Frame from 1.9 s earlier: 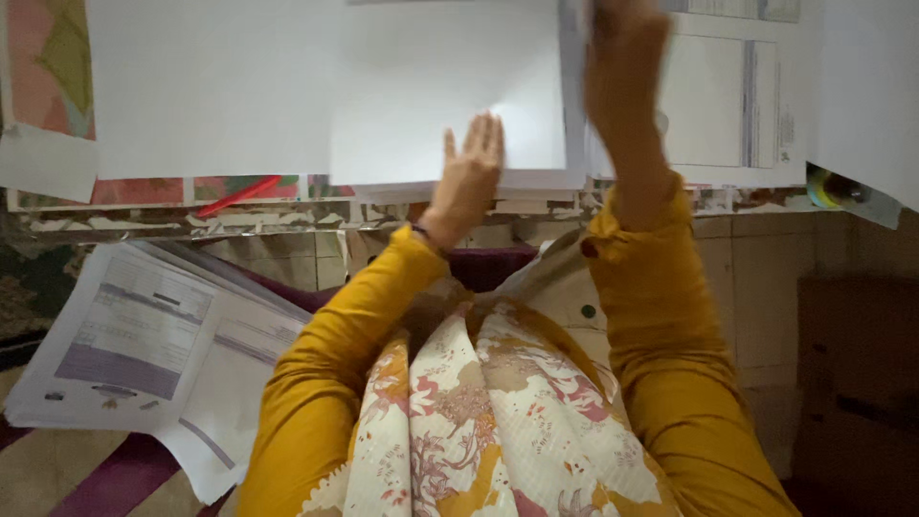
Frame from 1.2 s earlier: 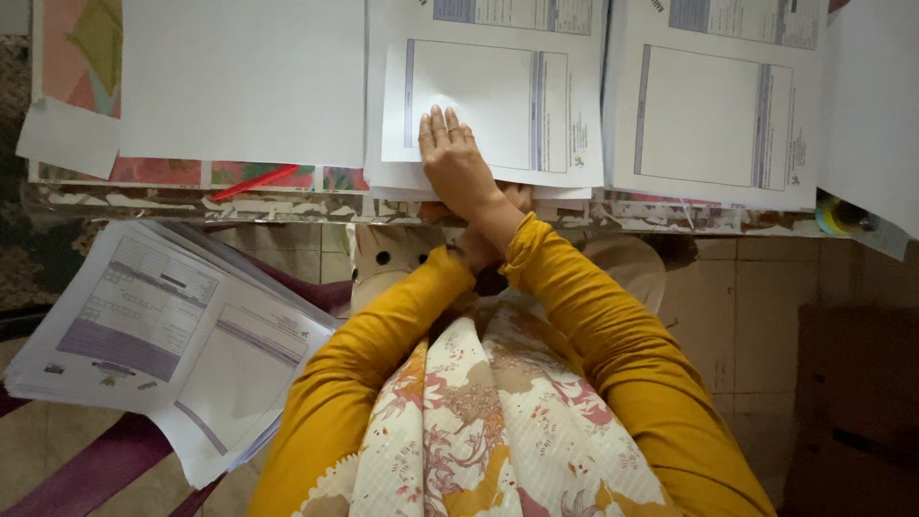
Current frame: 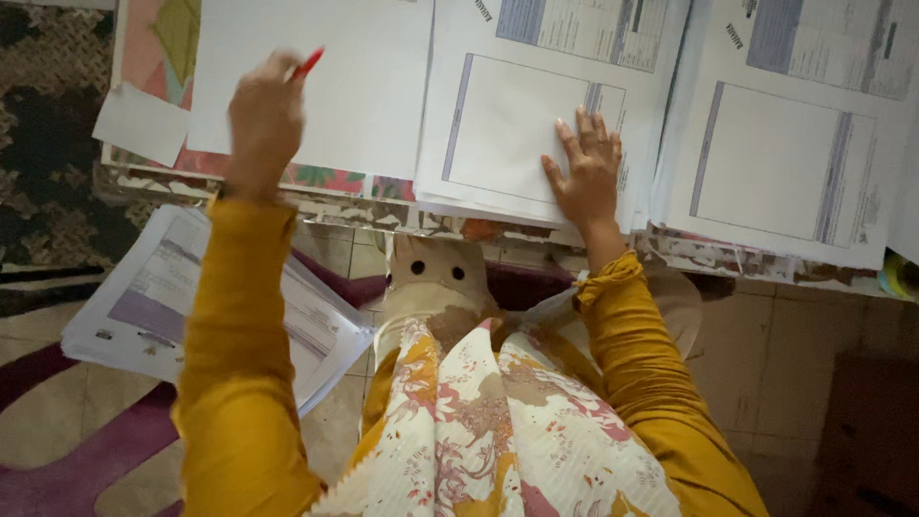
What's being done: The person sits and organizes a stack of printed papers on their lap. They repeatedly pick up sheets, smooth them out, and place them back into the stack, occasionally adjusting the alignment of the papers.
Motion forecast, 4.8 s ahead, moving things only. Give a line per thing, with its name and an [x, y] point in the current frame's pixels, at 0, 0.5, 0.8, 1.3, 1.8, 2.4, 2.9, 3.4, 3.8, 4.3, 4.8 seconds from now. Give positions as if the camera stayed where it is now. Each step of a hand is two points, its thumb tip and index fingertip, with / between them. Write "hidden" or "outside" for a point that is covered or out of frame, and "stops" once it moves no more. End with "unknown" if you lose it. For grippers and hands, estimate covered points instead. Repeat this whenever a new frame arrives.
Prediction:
red pen: [300, 70] hidden hidden hidden hidden [307, 89] [570, 210] [602, 270] [616, 252] [783, 84] [788, 200]
mostly blank white sheet: [316, 72] [318, 67] [318, 67] [322, 56] [333, 69] [305, 79] [303, 55] stops
purple printed form: [790, 122] [790, 122] [790, 122] [790, 122] [790, 122] [790, 122] [790, 122] [790, 122] [790, 122] [779, 131] [782, 142]
left hand: [295, 76]/[301, 73] [325, 47]/[340, 23] [281, 70]/[294, 63] [309, 78]/[315, 83] outside [304, 99]/[309, 84] [550, 229]/[555, 223] outside outside [562, 143]/[540, 84] [562, 144]/[540, 84]
right hand: [545, 156]/[558, 122] [547, 159]/[561, 126] [548, 154]/[561, 120] [550, 154]/[564, 121] [558, 156]/[572, 121] [548, 154]/[560, 121] [548, 207]/[540, 200] [582, 268]/[591, 266] [604, 260]/[607, 250] [782, 97]/[771, 76] [786, 207]/[783, 210]

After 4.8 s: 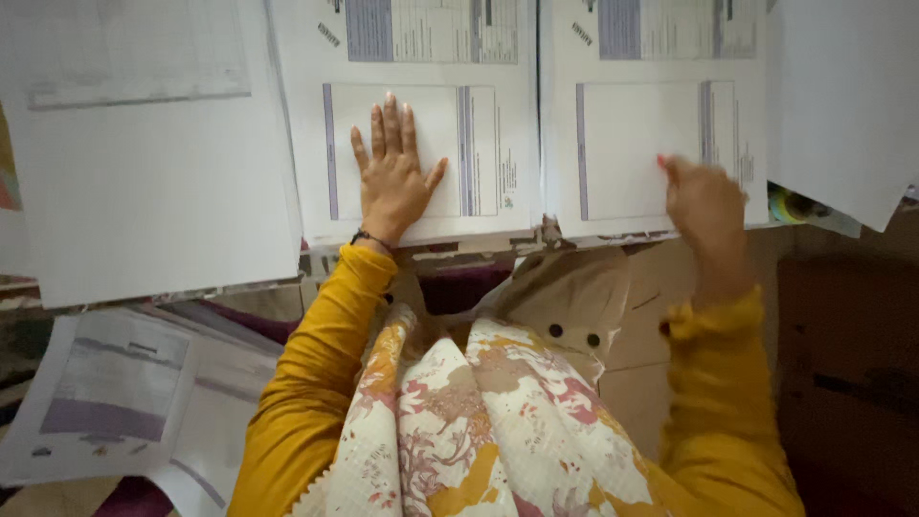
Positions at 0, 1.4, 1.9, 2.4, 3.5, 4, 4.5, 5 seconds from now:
red pen: [665, 164] [644, 111] [428, 300] hidden hidden hidden hidden hidden
mostly blank white sheet: [146, 129] [146, 129] [146, 129] [146, 129] [168, 190] [415, 138] hidden hidden
purple printed form: [656, 98] [648, 104] [618, 150] [618, 150] [650, 162] [622, 157] [420, 123] [410, 146]
left hand: [447, 158]/[406, 105] [442, 157]/[402, 105] [422, 289]/[421, 280] [222, 275]/[211, 284] [183, 247]/[197, 207] [442, 205]/[458, 166] [270, 287]/[225, 244] [195, 233]/[200, 202]
right hand: [668, 167]/[669, 167] [653, 120]/[641, 109] [434, 301]/[431, 293] [466, 306]/[458, 296] [620, 231]/[614, 208] [574, 173]/[538, 154] [386, 193]/[351, 172] [505, 235]/[529, 167]

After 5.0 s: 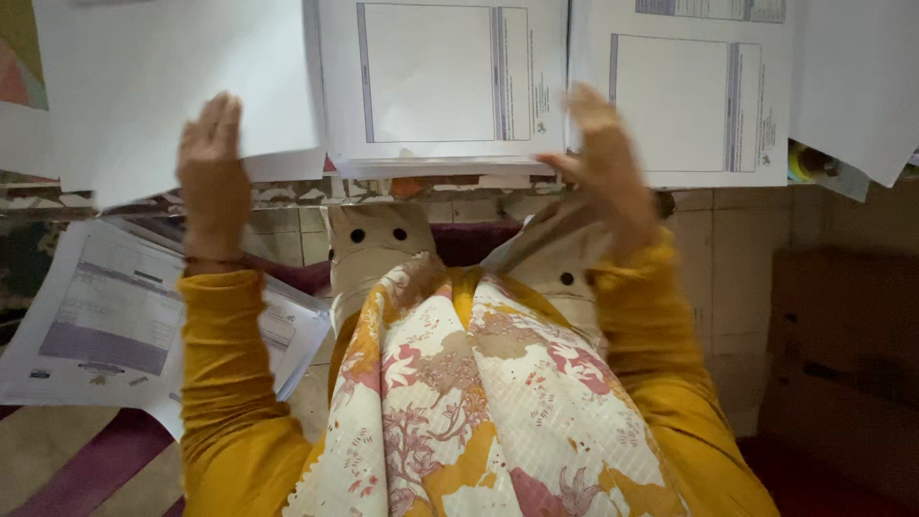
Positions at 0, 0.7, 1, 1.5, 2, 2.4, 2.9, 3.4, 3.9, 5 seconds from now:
mostly blank white sheet: [187, 79] [446, 73] [394, 80] hidden hidden hidden hidden hidden hidden hidden
purple printed form: [686, 79] [690, 76] [545, 66] [459, 58] [540, 87] hidden hidden hidden hidden hidden
mostly blank white sheet: hidden [184, 84] [184, 84] [181, 72] [405, 64] [442, 71] hidden hidden hidden hidden
purple printed form: hidden hidden [697, 80] [697, 80] [697, 80] [693, 72] [450, 59] [445, 65] [496, 79] hidden
mostly blank white sheet: hidden hidden hidden hidden [178, 84] [178, 84] [178, 84] [187, 78] [338, 60] [389, 78]
purple printed form: hidden hidden hidden hidden hidden hidden [689, 75] [689, 75] [689, 75] [535, 66]
left hand: [224, 130]/[234, 97] [521, 162]/[501, 110] [338, 185]/[298, 119] [248, 172]/[236, 130] [432, 115]/[451, 71] [517, 161]/[493, 110] [287, 205]/[243, 151] [240, 165]/[237, 153] [351, 100]/[370, 60] [297, 189]/[269, 151]
right hand: [530, 160]/[559, 92] [650, 151]/[616, 125] [487, 100]/[453, 92] [390, 160]/[383, 104] [632, 194]/[640, 133] [658, 154]/[623, 117] [411, 116]/[380, 104] [378, 164]/[370, 114] [611, 200]/[632, 140] [472, 119]/[440, 108]

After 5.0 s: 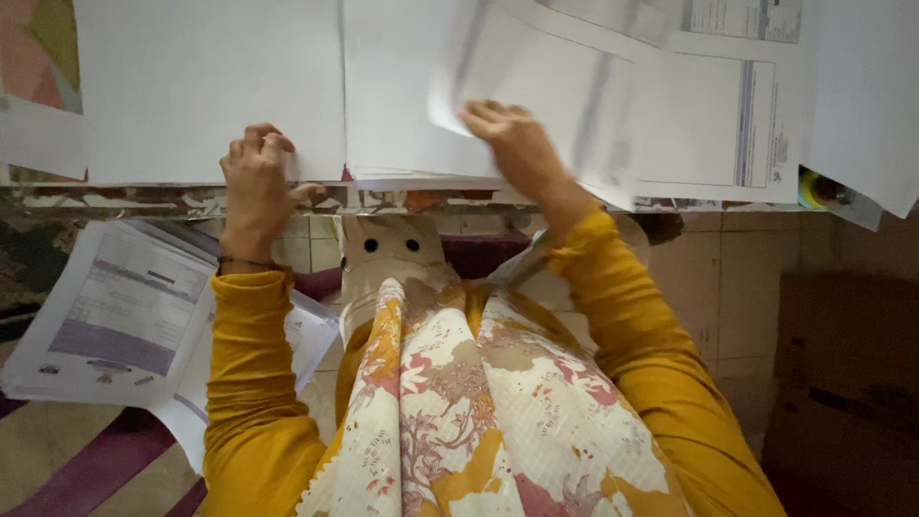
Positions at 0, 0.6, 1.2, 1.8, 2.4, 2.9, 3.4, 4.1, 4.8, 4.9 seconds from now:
purple printed form: [553, 79] [474, 65] hidden hidden hidden hidden hidden hidden hidden hidden
mostly blank white sheet: [213, 83] [207, 70] [463, 65] [460, 70] hidden hidden hidden hidden hidden hidden
purple printed form: [725, 89] [725, 89] [725, 89] [660, 83] [470, 49] [531, 75] hidden hidden hidden hidden
mostly blank white sheet: hidden hidden [218, 63] [218, 63] [207, 51] [357, 59] [471, 69] hidden hidden hidden
purple printed form: hidden hidden hidden hidden [715, 87] [715, 87] [715, 81] [471, 65] [500, 83] [500, 83]
mostly blank white sheet: hidden hidden hidden hidden hidden [203, 75] [203, 75] [203, 75] [333, 66] [406, 66]
left hand: [314, 190]/[289, 152] [261, 169]/[263, 132] [468, 135]/[499, 94] [480, 158]/[468, 128] [297, 176]/[280, 150] [396, 123]/[416, 85] [535, 190]/[516, 136] [301, 183]/[280, 156] [362, 104]/[366, 68] [424, 113]/[445, 76]
right hand: [488, 129]/[457, 117] [409, 147]/[392, 127] [631, 209]/[652, 149] [590, 133]/[566, 119] [404, 146]/[392, 125] [631, 211]/[650, 154] [658, 178]/[638, 149] [420, 150]/[399, 133] [636, 205]/[653, 147] [639, 201]/[651, 152]

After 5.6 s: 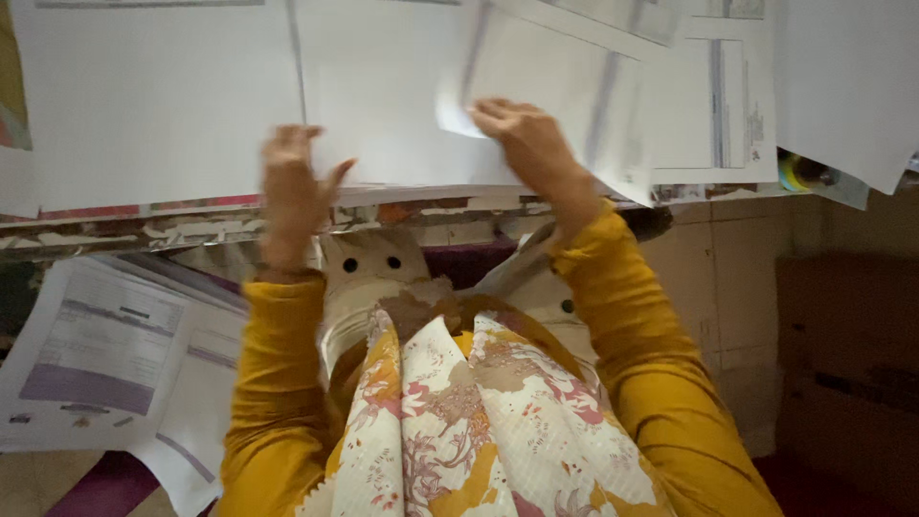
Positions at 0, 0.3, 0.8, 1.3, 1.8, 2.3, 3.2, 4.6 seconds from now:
purple printed form: [560, 79] [443, 75] [434, 76] [489, 92] hidden hidden hidden hidden
mostly blank white sheet: [161, 89] [141, 95] [156, 82] [327, 79] [437, 96] [428, 91] hidden hidden
purple printed form: [711, 86] [711, 86] [711, 86] [711, 86] [724, 92] [655, 83] [400, 71] hidden
mostly blank white sheet: hidden hidden hidden [169, 98] [169, 98] [169, 98] [142, 94] [362, 88]
purple printed form: hidden hidden hidden hidden hidden hidden [662, 63] [497, 73]
left hand: [358, 171]/[327, 135] [280, 208]/[253, 175] [240, 183]/[230, 145] [357, 124]/[371, 80] [496, 210]/[503, 162] [436, 167]/[424, 136] [199, 172]/[213, 137] [286, 210]/[251, 161]
right hand: [498, 125]/[472, 121] [382, 148]/[363, 135] [374, 167]/[360, 142] [599, 194]/[620, 130] [625, 181]/[618, 154] [621, 143]/[592, 123] [392, 149]/[361, 131] [440, 131]/[417, 131]

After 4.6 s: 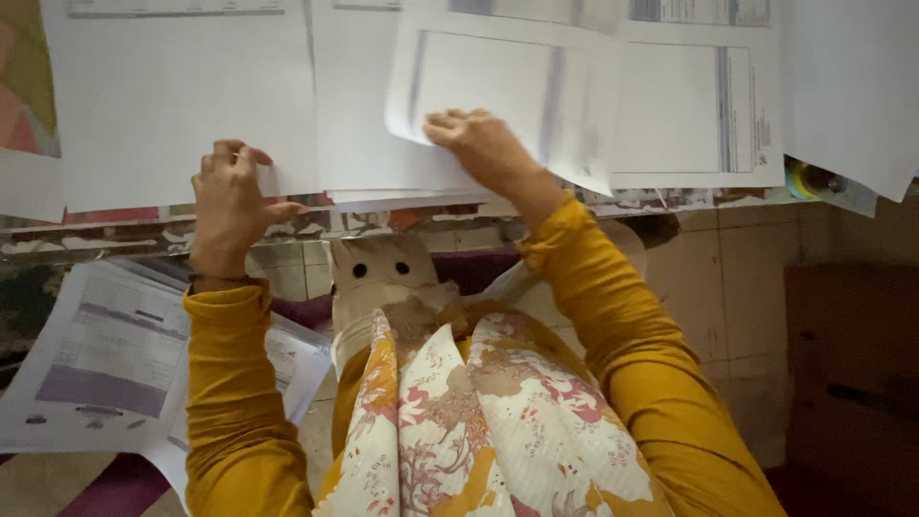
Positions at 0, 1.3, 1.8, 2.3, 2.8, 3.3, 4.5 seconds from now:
mostly blank white sheet: [184, 89] [432, 88] [361, 97] hidden hidden hidden hidden
purple printed form: [696, 83] [690, 85] [504, 82] [440, 86] hidden hidden hidden
mostly blank white sheet: hidden [185, 90] [185, 90] [172, 91] [432, 96] [405, 85] hidden
purple printed form: hidden hidden [685, 86] [685, 86] [686, 92] [599, 66] hidden
mostly blank white sheet: hidden hidden hidden hidden [181, 103] [181, 103] [430, 86]
left hand: [298, 213]/[265, 164] [492, 173]/[500, 133] [303, 201]/[265, 154] [223, 162]/[224, 117] [464, 166]/[486, 124] [391, 167]/[387, 150] [481, 181]/[500, 138]
right hand: [450, 136]/[427, 136] [633, 164]/[621, 145] [432, 137]/[407, 129] [429, 177]/[425, 127] [616, 191]/[627, 150] [529, 141]/[500, 130] [625, 200]/[635, 158]

